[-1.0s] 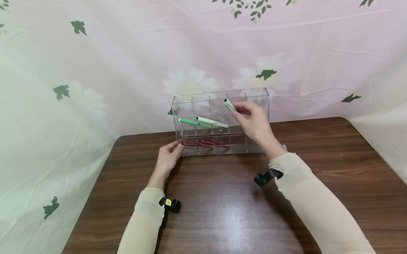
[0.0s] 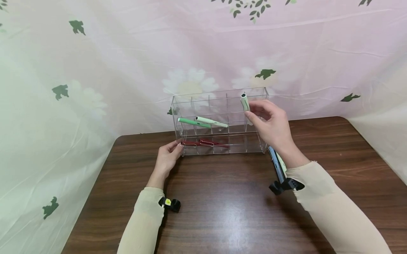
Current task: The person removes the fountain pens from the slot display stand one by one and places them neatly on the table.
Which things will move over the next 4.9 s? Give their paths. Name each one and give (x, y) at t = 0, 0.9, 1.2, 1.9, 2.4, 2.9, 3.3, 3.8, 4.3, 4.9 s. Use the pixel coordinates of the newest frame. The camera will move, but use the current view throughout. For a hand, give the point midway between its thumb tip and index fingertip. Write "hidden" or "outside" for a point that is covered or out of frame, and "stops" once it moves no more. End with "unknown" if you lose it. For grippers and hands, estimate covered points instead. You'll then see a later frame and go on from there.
pale green fountain pen: (248, 111) (264, 121) (271, 126) (283, 139) (289, 146) (297, 153) (299, 158) (298, 162) stops
right hand: (250, 108) (267, 119) (273, 123) (286, 134) (293, 141) (301, 147) (302, 152) (301, 155) (300, 156) (300, 151)

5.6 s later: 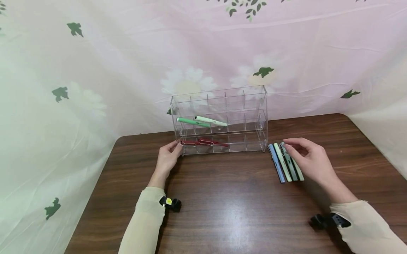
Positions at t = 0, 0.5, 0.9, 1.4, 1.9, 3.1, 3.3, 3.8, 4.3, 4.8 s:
right hand: (290, 145) (281, 143) (273, 142) (260, 141) (247, 139) (220, 140) (217, 140) (214, 142) stops

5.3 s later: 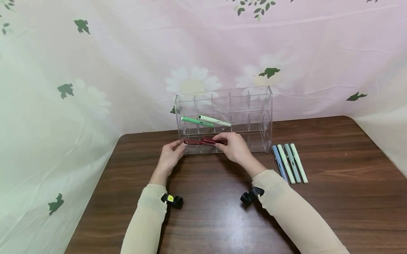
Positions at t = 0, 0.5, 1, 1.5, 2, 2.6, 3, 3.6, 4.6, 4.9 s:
dark red fountain pen: (217, 143) (217, 142) (222, 136) (227, 131) (234, 131) (245, 133) (252, 140) (264, 147) (290, 155) (300, 159)
right hand: (217, 142) (218, 140) (222, 133) (229, 128) (236, 128) (247, 130) (254, 135) (266, 141) (294, 148) (303, 151)

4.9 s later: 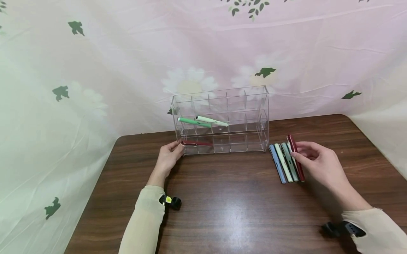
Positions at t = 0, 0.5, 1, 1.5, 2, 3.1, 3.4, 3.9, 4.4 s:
dark red fountain pen: (296, 158) (303, 162) (305, 164) (304, 162) stops
right hand: (299, 150) (305, 153) (309, 156) (307, 154) (309, 154) (291, 141) (281, 138) (267, 136) (253, 132)

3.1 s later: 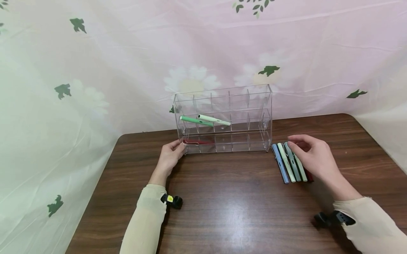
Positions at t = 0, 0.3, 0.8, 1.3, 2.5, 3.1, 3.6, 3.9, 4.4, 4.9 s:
right hand: (294, 141) (284, 138) (270, 135) (256, 132) (231, 125) (219, 120) (214, 118) (212, 119) (212, 119) (214, 114)

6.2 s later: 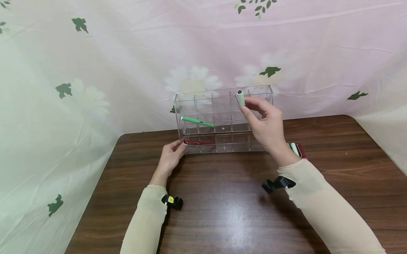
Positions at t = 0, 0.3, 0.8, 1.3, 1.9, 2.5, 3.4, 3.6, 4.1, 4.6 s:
pale green fountain pen: (244, 107) (249, 111) (259, 114) (266, 119) (277, 127) (284, 138) (301, 154) (303, 157) (313, 160) (315, 165)
right hand: (245, 103) (252, 108) (263, 112) (270, 117) (283, 124) (289, 135) (307, 148) (309, 148) (319, 153) (320, 157)

